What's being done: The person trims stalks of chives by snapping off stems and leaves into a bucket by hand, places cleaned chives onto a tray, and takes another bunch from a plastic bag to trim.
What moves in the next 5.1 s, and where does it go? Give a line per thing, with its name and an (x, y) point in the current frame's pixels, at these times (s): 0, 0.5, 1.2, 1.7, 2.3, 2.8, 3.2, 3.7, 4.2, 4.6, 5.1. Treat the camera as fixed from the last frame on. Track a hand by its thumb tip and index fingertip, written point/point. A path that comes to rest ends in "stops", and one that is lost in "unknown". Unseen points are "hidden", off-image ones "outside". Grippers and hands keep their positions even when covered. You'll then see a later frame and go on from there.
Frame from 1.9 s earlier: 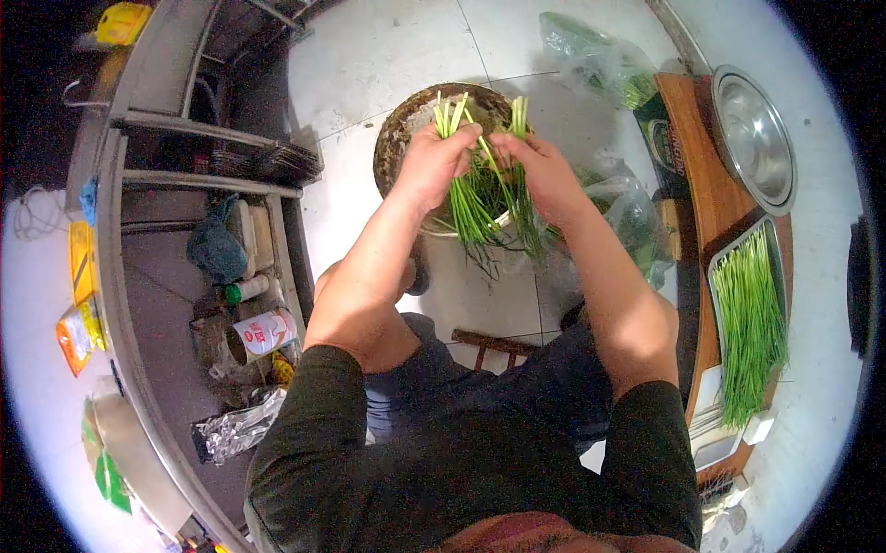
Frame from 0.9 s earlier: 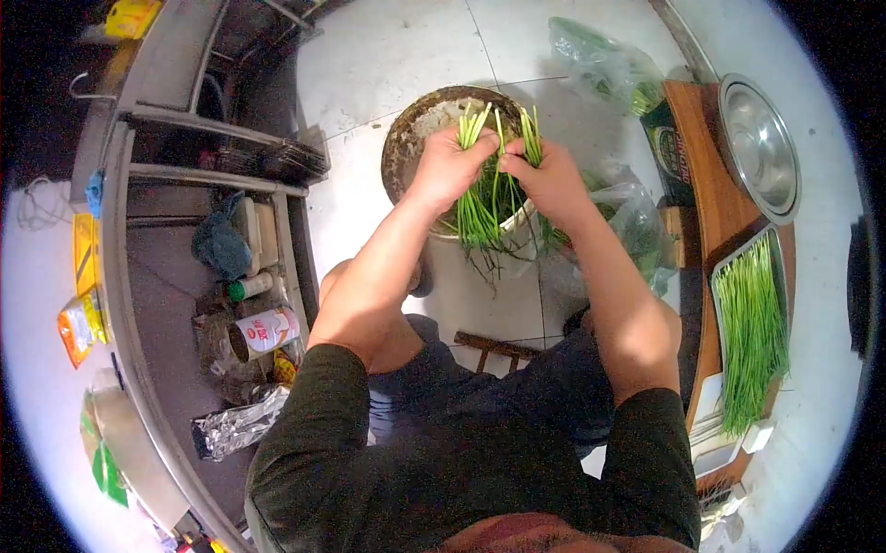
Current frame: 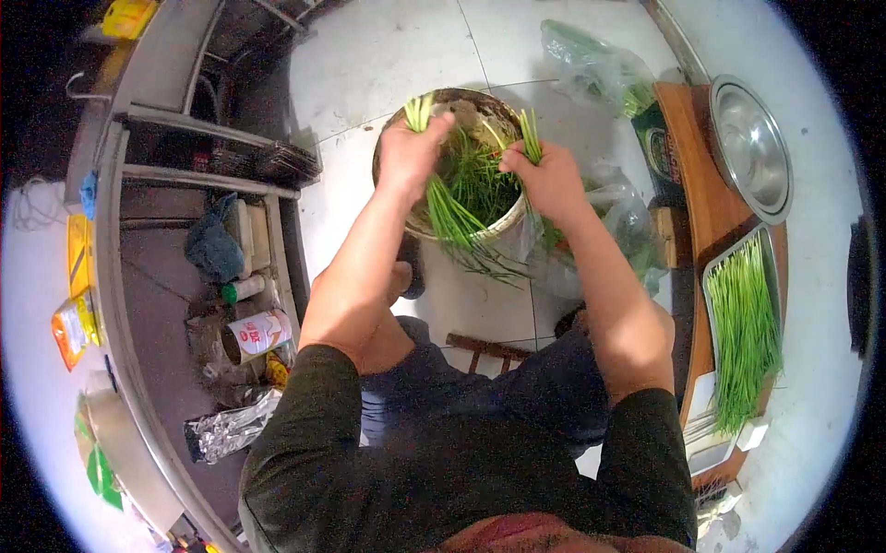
bunch of green chives: (438, 194) (459, 198) (447, 199) (451, 204) (456, 203) (464, 206) (458, 202) (459, 203) (462, 202) (435, 194) (455, 205)
left hand: (447, 118)/(442, 127) (482, 141)/(479, 150) (450, 122)/(453, 135) (474, 140)/(470, 152) (475, 132)/(476, 143) (487, 140)/(485, 151) (478, 136)/(475, 145) (485, 141)/(481, 153) (491, 145)/(489, 153) (443, 109)/(439, 118) (484, 139)/(481, 148)
right hand: (505, 154)/(508, 159) (496, 160)/(501, 157) (504, 160)/(507, 167) (500, 165)/(500, 177) (500, 166)/(502, 168) (481, 172)/(483, 163) (498, 152)/(486, 170) (494, 157)/(499, 158) (499, 167)/(508, 158) (511, 159)/(518, 157) (494, 160)/(501, 159)

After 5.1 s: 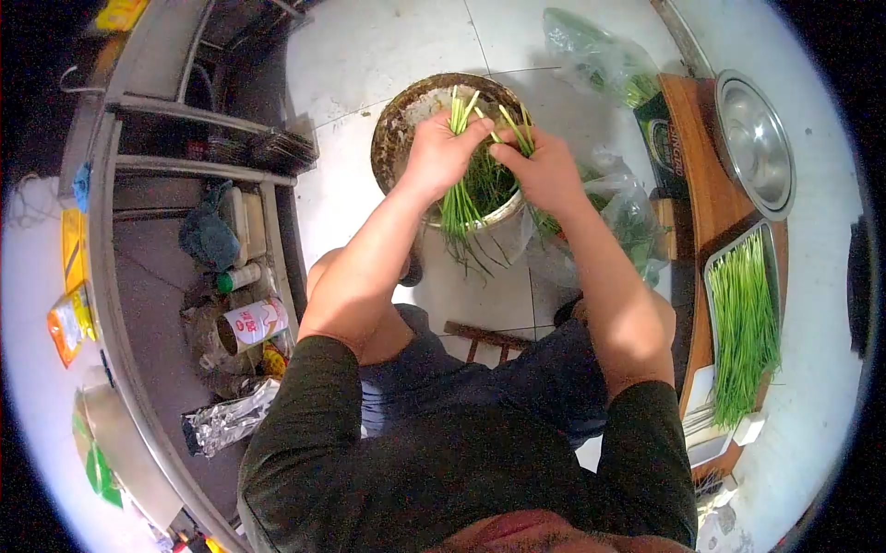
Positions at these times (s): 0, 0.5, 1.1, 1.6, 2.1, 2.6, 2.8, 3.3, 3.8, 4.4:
bunch of green chives: (457, 191) (452, 189) (454, 191) (447, 188) (448, 192) (451, 181) (457, 185) (449, 189) (436, 193) (464, 192)
left hand: (487, 124)/(484, 133) (469, 116)/(473, 121) (480, 124)/(472, 141) (465, 118)/(465, 114) (477, 118)/(474, 126) (455, 104)/(474, 111) (465, 111)/(486, 118) (473, 144)/(486, 145) (468, 126)/(472, 131) (468, 120)/(474, 135)
right hand: (497, 146)/(504, 144) (500, 143)/(502, 151) (496, 150)/(505, 146) (493, 154)/(501, 169) (497, 146)/(495, 158) (508, 132)/(507, 139) (503, 126)/(509, 127) (518, 120)/(531, 124) (493, 145)/(504, 145) (480, 154)/(474, 159)

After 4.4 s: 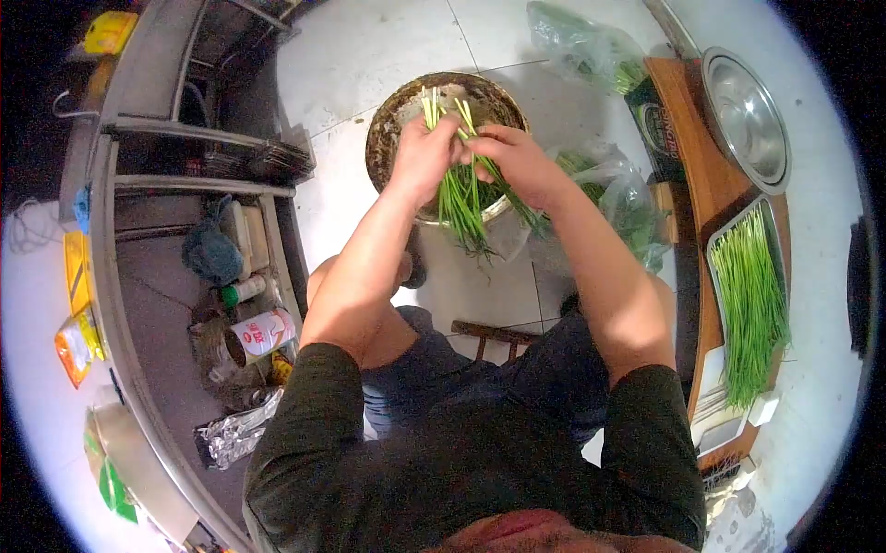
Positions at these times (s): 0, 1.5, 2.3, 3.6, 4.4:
bunch of green chives: (458, 187) (457, 182) (457, 189) (445, 191) (433, 185)
left hand: (456, 115)/(464, 130) (468, 126)/(468, 127) (468, 123)/(465, 129) (473, 122)/(468, 130) (423, 102)/(426, 109)
right hand: (471, 148)/(466, 154) (506, 110)/(509, 112) (479, 138)/(487, 133) (487, 147)/(491, 141) (493, 154)/(491, 148)

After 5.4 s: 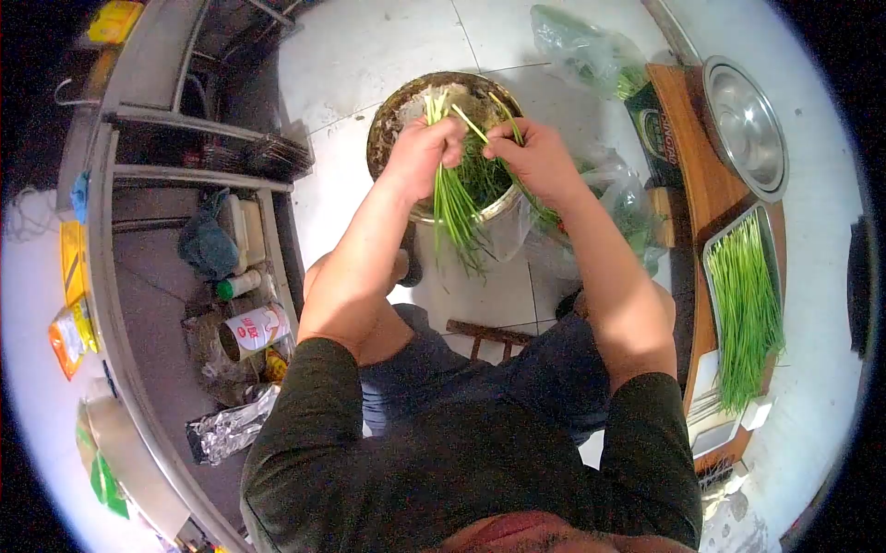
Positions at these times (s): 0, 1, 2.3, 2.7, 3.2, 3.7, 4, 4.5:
left hand: (458, 126)/(456, 132) (425, 100)/(428, 113) (480, 125)/(477, 130) (474, 123)/(471, 130) (459, 111)/(458, 110) (435, 100)/(434, 111) (433, 99)/(431, 112) (458, 110)/(458, 121)
right hand: (492, 145)/(493, 140) (498, 143)/(499, 137) (491, 141)/(489, 124) (483, 137)/(483, 129) (486, 133)/(486, 139) (495, 137)/(499, 132) (505, 134)/(507, 130) (506, 133)/(511, 127)

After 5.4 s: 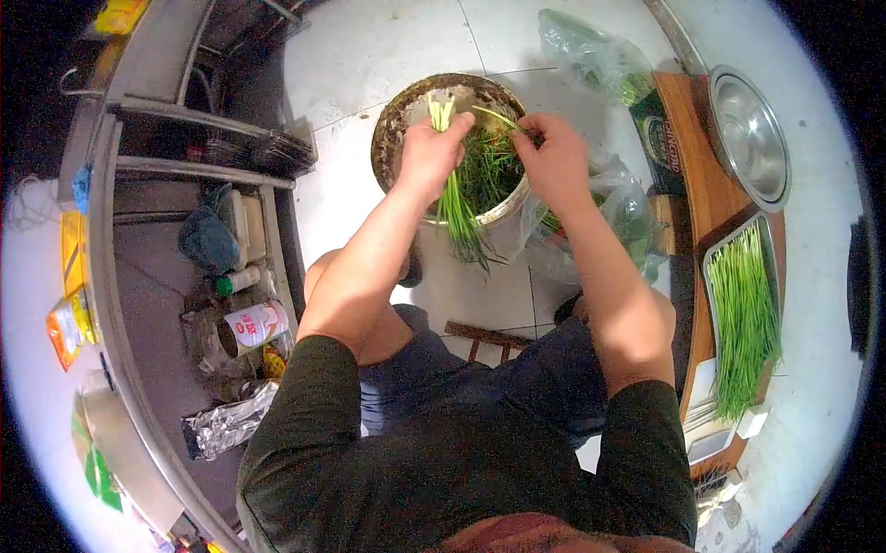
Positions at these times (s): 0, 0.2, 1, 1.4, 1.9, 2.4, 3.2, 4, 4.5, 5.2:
bunch of green chives: (453, 188) (467, 191) (458, 186) (465, 183) (458, 184) (460, 187) (471, 166) (604, 163) (741, 237) (780, 325)
left hand: (469, 117)/(468, 126) (491, 127)/(484, 131) (454, 108)/(463, 118) (467, 116)/(463, 126) (442, 107)/(445, 122) (451, 106)/(459, 116) (442, 99)/(452, 108) (451, 117)/(447, 118) (453, 120)/(443, 124) (442, 147)/(445, 139)
right hand: (518, 135)/(525, 126) (506, 140)/(515, 131) (507, 140)/(514, 133) (501, 147)/(508, 140) (507, 145)/(515, 143) (503, 140)/(513, 141) (452, 180)/(464, 190) (578, 178)/(572, 177) (762, 244)/(730, 217) (782, 332)/(789, 325)

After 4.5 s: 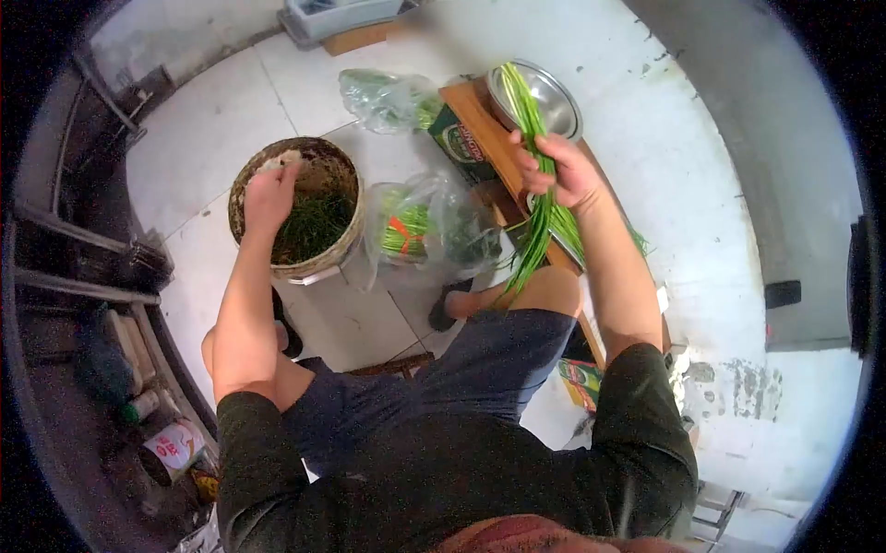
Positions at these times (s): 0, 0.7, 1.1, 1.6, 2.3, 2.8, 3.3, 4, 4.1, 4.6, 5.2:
bunch of green chives: (539, 159) (624, 216) (599, 219) stops
bunch of green chives: (404, 235) (404, 235) (404, 235) (404, 235) (404, 235) (404, 235) (404, 235) (409, 227) (409, 226) (414, 222) (440, 188)
left hand: (295, 169)/(287, 176) (289, 197)/(289, 191) (307, 201)/(296, 203) (297, 186)/(328, 189) (304, 209)/(297, 198) (315, 213)/(307, 197) (314, 222)/(311, 204) (321, 226)/(312, 207) (321, 226)/(313, 207) (322, 220)/(312, 202) (350, 202)/(339, 186)
right hand: (539, 136)/(511, 137) (623, 213)/(627, 205) (569, 226)/(584, 212) (306, 223)/(310, 181) (400, 223)/(400, 217) (398, 243)/(398, 234) (392, 250)/(389, 241) (393, 246)/(391, 238) (392, 247)/(392, 239) (399, 243)/(399, 235) (439, 158)/(435, 159)

